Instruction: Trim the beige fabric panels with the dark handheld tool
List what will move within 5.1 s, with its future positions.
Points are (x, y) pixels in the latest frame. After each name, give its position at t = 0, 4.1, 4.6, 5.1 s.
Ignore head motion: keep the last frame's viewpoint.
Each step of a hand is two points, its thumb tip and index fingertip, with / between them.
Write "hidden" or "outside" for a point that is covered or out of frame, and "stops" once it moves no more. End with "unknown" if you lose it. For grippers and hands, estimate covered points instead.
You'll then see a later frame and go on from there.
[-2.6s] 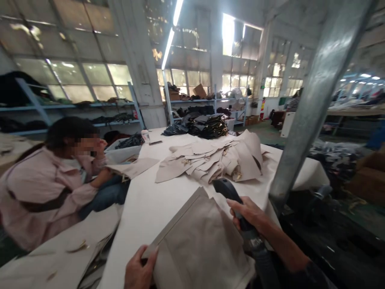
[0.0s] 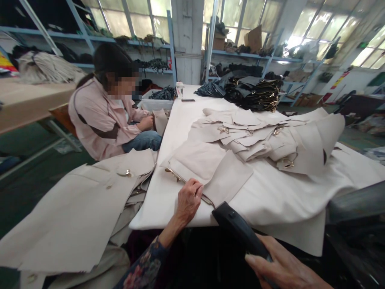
dark handheld trimmer: (242, 234) (289, 218) hidden hidden
beige zippered fabric panel: (209, 170) (227, 184) (226, 186) (230, 180)
left hand: (202, 186)/(205, 190) (236, 204)/(233, 203) (203, 189)/(203, 199) (204, 193)/(202, 202)
right hand: (248, 253)/(245, 249) (280, 224)/(288, 246) unknown

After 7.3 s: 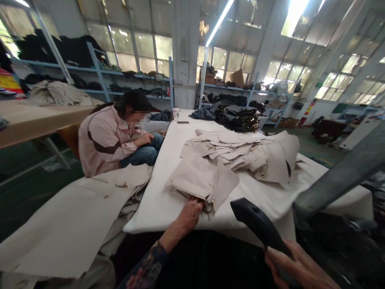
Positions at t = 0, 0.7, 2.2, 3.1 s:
dark handheld trimmer: (262, 227) (252, 229) (223, 214) (237, 190)
beige zippered fabric panel: (202, 182) (200, 183) (194, 180) (197, 190)
left hand: (197, 208)/(206, 207) (204, 207)/(209, 206) (191, 210)/(193, 210) (215, 180)/(220, 179)
right hand: (264, 247)/(272, 270) (252, 241)/(261, 260) (221, 223)/(228, 236) (232, 189)/(235, 198)

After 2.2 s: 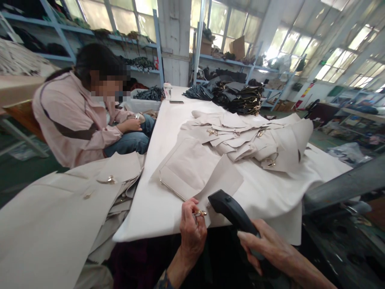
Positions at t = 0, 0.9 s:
dark handheld trimmer: (238, 218) (251, 186)
beige zippered fabric panel: (199, 175) (201, 184)
left hand: (197, 210)/(199, 212) (222, 172)/(227, 170)
right hand: (238, 232)/(246, 245) (246, 186)/(248, 196)

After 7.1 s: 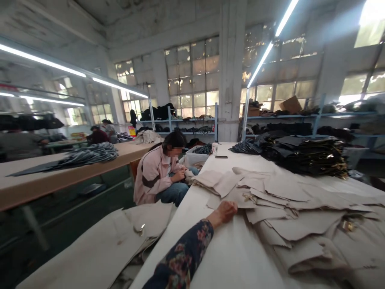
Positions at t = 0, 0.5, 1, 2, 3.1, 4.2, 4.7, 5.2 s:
beige zippered fabric panel: (238, 198) (218, 276) outside outside outside outside outside outside
left hand: (236, 214)/(235, 210) outside outside outside outside outside (224, 252)/(228, 253) (210, 243)/(210, 250)

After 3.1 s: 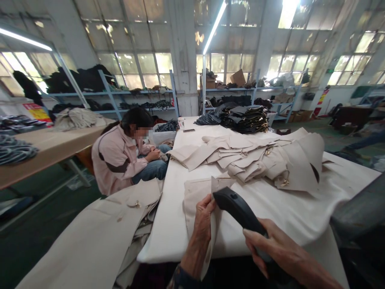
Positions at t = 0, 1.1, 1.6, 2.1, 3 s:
dark handheld trimmer: (244, 214) hidden hidden hidden (236, 214)
beige zippered fabric panel: (203, 210) (228, 227) (227, 218) (219, 221) (231, 239)
left hand: (220, 199)/(222, 196) (196, 223)/(197, 235) (211, 187)/(214, 186) (206, 180)/(207, 183) (207, 196)/(202, 202)

